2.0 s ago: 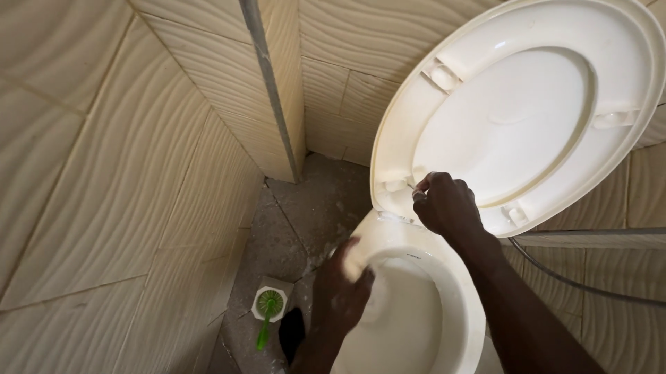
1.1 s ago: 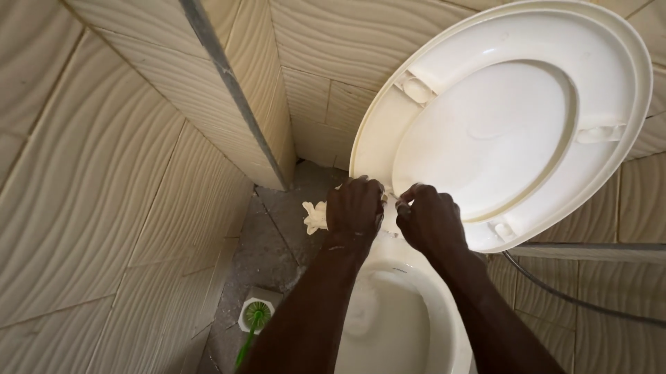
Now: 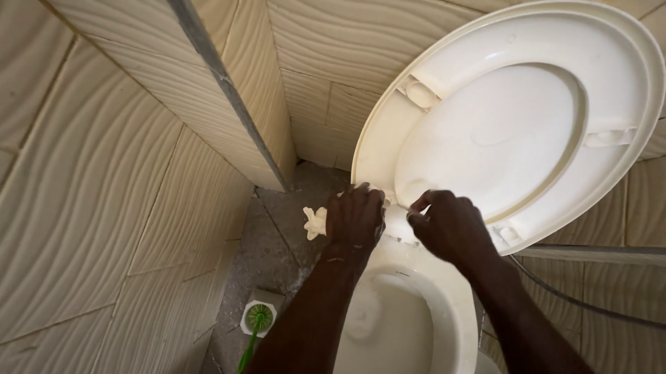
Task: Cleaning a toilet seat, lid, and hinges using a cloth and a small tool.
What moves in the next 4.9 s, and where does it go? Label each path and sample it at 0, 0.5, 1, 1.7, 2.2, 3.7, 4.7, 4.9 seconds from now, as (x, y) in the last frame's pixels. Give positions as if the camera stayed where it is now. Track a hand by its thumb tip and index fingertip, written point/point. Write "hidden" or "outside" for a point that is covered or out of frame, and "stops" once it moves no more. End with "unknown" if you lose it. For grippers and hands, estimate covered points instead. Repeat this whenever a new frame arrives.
white cleaning cloth: (316, 221) (319, 224) (329, 250) (325, 239) (319, 240) stops
small orange-handled knife: (407, 210) (403, 214) (403, 210) (397, 213) (401, 221) (398, 223) (398, 212) (399, 210)
left hand: (385, 208)/(380, 196) (387, 211)/(382, 196) (393, 211)/(385, 203) (390, 210)/(387, 211) (385, 214)/(382, 218) (384, 221)/(381, 221) (382, 212)/(380, 211) (380, 211)/(379, 211)
right hand: (413, 217)/(418, 216) (409, 219)/(413, 218) (409, 218)/(411, 221) (406, 232)/(414, 240) (400, 230)/(397, 237) (401, 226)/(394, 222) (403, 217)/(410, 222) (405, 219)/(409, 214)

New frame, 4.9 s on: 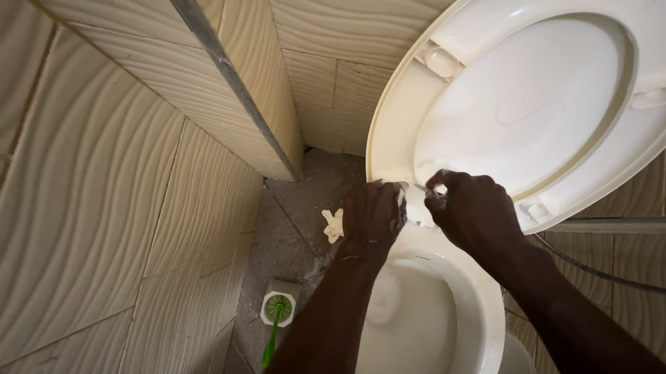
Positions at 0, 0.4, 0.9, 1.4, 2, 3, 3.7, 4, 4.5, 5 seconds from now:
left hand: (400, 190)/(398, 190) (400, 191)/(401, 189) (400, 194)/(400, 193) (401, 194)/(397, 198) (403, 194)/(399, 196) (394, 199)/(391, 201) (397, 195)/(393, 198) (397, 194)/(395, 192) (401, 193)/(395, 194) (400, 200)/(396, 205)
right hand: (430, 196)/(433, 191) (424, 197)/(426, 197) (423, 195)/(427, 197) (427, 195)/(429, 198) (432, 197)/(432, 199) (428, 199)/(430, 201) (421, 194)/(427, 197) (425, 195)/(427, 195) (429, 195)/(429, 199) (433, 204)/(429, 204)

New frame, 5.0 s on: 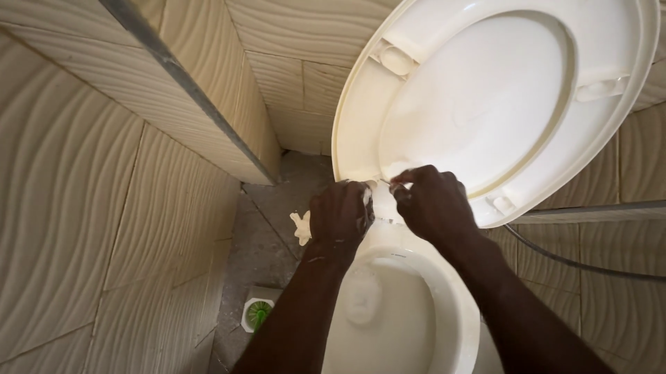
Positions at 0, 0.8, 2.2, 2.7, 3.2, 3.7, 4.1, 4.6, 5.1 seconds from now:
white cleaning cloth: (302, 226) (300, 226) (296, 224) (297, 226) (353, 273) (378, 203) (372, 207) (344, 206) (360, 172)
small orange-handled knife: (388, 184) (390, 189) (371, 209) (379, 216) (353, 282) (327, 292) (301, 304) (298, 302) (296, 312)
left hand: (367, 192)/(364, 196) (368, 190)/(362, 195) (359, 197)/(356, 200) (363, 195)/(359, 199) (331, 250)/(364, 258) (310, 254)/(344, 257) (287, 267)/(317, 275) (282, 267)/(312, 275) (294, 271)/(319, 289)
right hand: (398, 193)/(395, 195) (397, 198)/(399, 196) (383, 200)/(380, 193) (387, 208)/(384, 201) (357, 303)/(359, 275) (377, 211)/(391, 199) (371, 218)/(387, 208) (331, 207)/(341, 199) (363, 197)/(366, 181)

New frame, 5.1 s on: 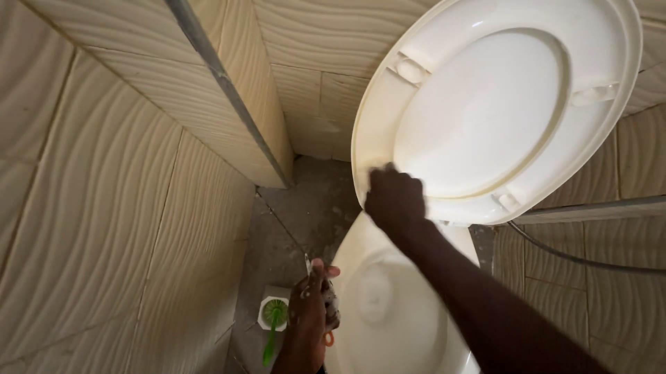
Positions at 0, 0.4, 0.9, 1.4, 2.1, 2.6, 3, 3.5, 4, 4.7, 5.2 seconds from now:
white cleaning cloth: (373, 172) (386, 235) (373, 206) (379, 172) (367, 192) (370, 197) (390, 215) (491, 224) (424, 216) (522, 187) (525, 202)
small orange-handled knife: (318, 296) (328, 305) (330, 321) (331, 340) (328, 351) (328, 358) hidden hidden hidden (461, 207) (460, 198)
white toilet seat ring: (485, 111) (485, 111) (485, 111) (485, 111) (485, 111) (485, 111) (485, 111) (485, 111) (485, 111) (509, 107) (497, 109)
left hand: (316, 260)/(337, 277) (322, 260)/(347, 283) (325, 273)/(349, 297) (323, 273)/(350, 297) (316, 276)/(344, 303) (321, 279)/(344, 305) (322, 278)/(344, 308) (322, 278)/(340, 305) (354, 273)/(367, 304) (459, 212)/(452, 192) (451, 200)/(449, 200)
right hand: (375, 194)/(377, 180) (375, 241)/(386, 226) (372, 211)/(382, 200) (378, 189)/(383, 171) (369, 200)/(372, 197) (367, 197)/(376, 190) (386, 208)/(396, 201) (430, 220)/(450, 212) (422, 219)/(433, 216) (511, 195)/(524, 188) (521, 208)/(532, 199)

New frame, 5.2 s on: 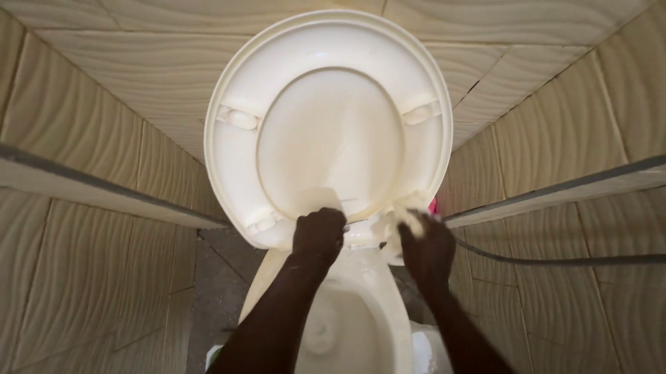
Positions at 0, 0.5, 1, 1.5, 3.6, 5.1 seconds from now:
white cleaning cloth: (406, 218) (375, 236) (383, 245) (377, 237) (235, 105) hidden
white toilet seat ring: (330, 141) (344, 148) (344, 149) (346, 145) (303, 137) hidden
left hand: (340, 227)/(338, 227) (351, 233)/(348, 233) (351, 231)/(349, 233) (349, 231)/(350, 228) (214, 295)/(206, 282) unknown
right hand: (402, 225)/(413, 214) (391, 217)/(391, 215) (402, 235)/(391, 226) (380, 233)/(372, 230) (242, 135)/(221, 101) unknown

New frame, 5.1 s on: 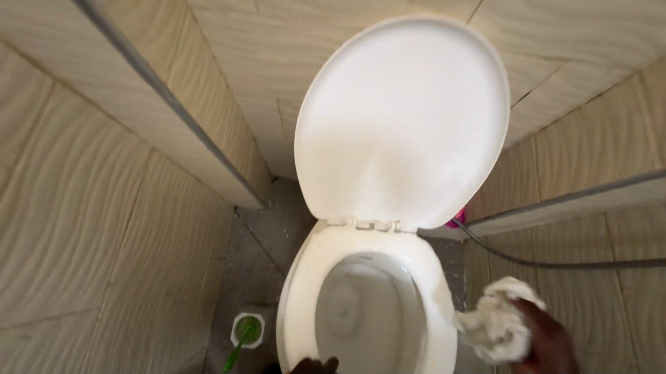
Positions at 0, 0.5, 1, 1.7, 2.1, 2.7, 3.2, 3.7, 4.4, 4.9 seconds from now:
white cleaning cloth: hidden (433, 332) (300, 250) (284, 306) outside (429, 329) (415, 249) (392, 251) (332, 321) (311, 299)
small orange-handled knife: hidden outside hidden hidden (306, 329) (312, 322) (313, 311) (315, 315) (311, 317) hidden
white toilet seat ring: hidden (358, 327) (353, 330) (353, 330) (352, 333) (360, 333) (362, 318) (362, 313) (364, 323) (364, 323)

